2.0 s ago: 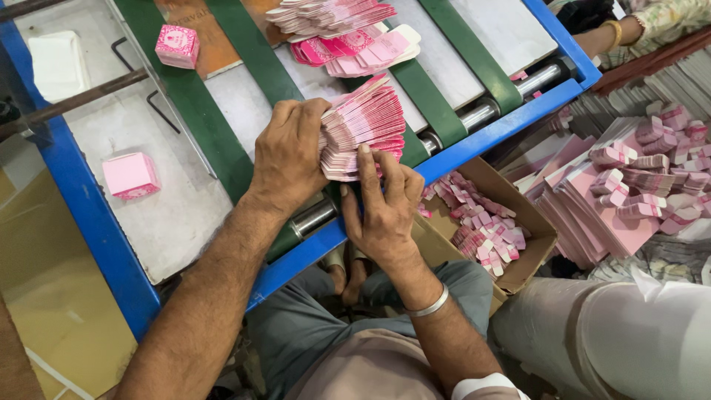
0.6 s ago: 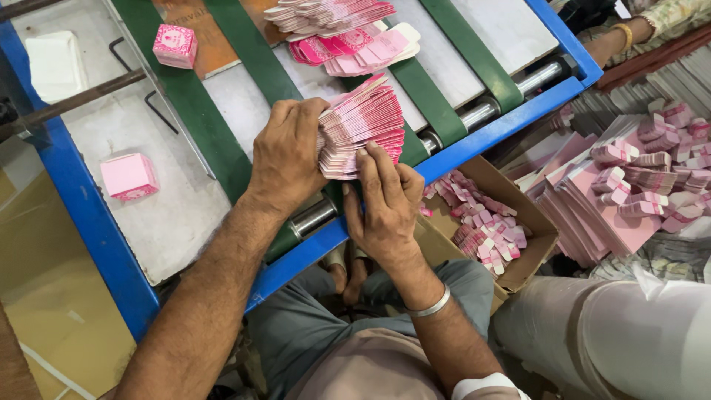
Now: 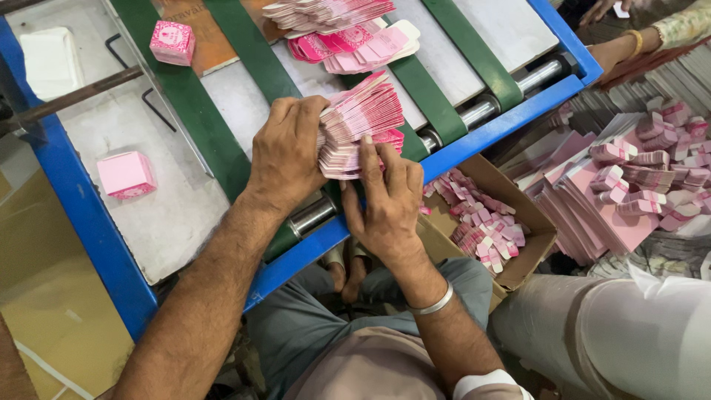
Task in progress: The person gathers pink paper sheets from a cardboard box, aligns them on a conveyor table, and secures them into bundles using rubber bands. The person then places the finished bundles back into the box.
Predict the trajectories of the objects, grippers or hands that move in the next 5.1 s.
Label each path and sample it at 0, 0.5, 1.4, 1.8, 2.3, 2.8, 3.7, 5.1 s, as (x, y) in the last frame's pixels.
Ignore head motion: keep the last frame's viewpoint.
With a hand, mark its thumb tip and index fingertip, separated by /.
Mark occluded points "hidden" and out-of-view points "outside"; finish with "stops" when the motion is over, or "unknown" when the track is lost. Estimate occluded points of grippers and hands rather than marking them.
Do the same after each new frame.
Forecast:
right hand: (348, 180)/(368, 135) (350, 178)/(364, 137) (352, 178)/(362, 141) (352, 179)/(366, 131) (352, 177)/(361, 129) (357, 175)/(361, 135) (356, 175)/(365, 123) (357, 167)/(360, 127)

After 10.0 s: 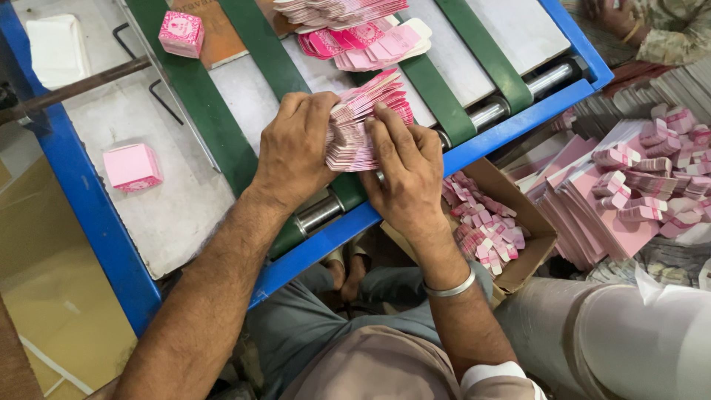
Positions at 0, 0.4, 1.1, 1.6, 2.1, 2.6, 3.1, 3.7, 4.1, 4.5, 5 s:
stack of pink paper sheets: (364, 123) (364, 124) (363, 125) (364, 125) (363, 125) (363, 125) (361, 125) (355, 124) (352, 123) (356, 121) (343, 133)
left hand: (351, 140)/(334, 98) (353, 142)/(335, 99) (353, 140)/(336, 101) (353, 143)/(335, 100) (351, 144)/(334, 99) (352, 142)/(333, 100) (349, 142)/(334, 99) (351, 155)/(328, 94) (346, 159)/(332, 88) (349, 137)/(337, 101) (347, 76)/(336, 72)
right hand: (365, 161)/(370, 118) (362, 165)/(376, 111) (363, 163)/(369, 109) (365, 163)/(370, 115) (366, 164)/(370, 114) (364, 164)/(370, 110) (364, 163)/(364, 103) (363, 158)/(358, 91) (358, 157)/(355, 94) (358, 157)/(356, 101) (363, 163)/(359, 104)

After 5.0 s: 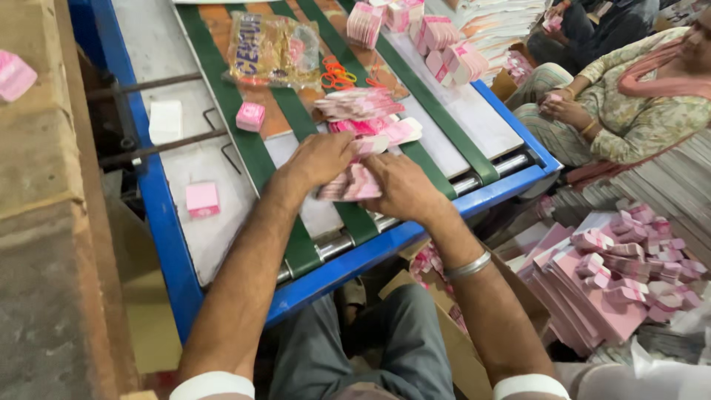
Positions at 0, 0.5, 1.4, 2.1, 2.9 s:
thin bunch of pink paper sheets: (370, 144) (365, 45) hidden hidden hidden
left hand: (356, 146)/(349, 143) (345, 54)/(342, 54) (352, 204)/(347, 158) (342, 211)/(331, 168) (349, 214)/(319, 147)
right hand: (365, 205)/(364, 163) (365, 204)/(366, 162) (353, 197)/(356, 156) (368, 202)/(374, 137) (375, 204)/(386, 146)

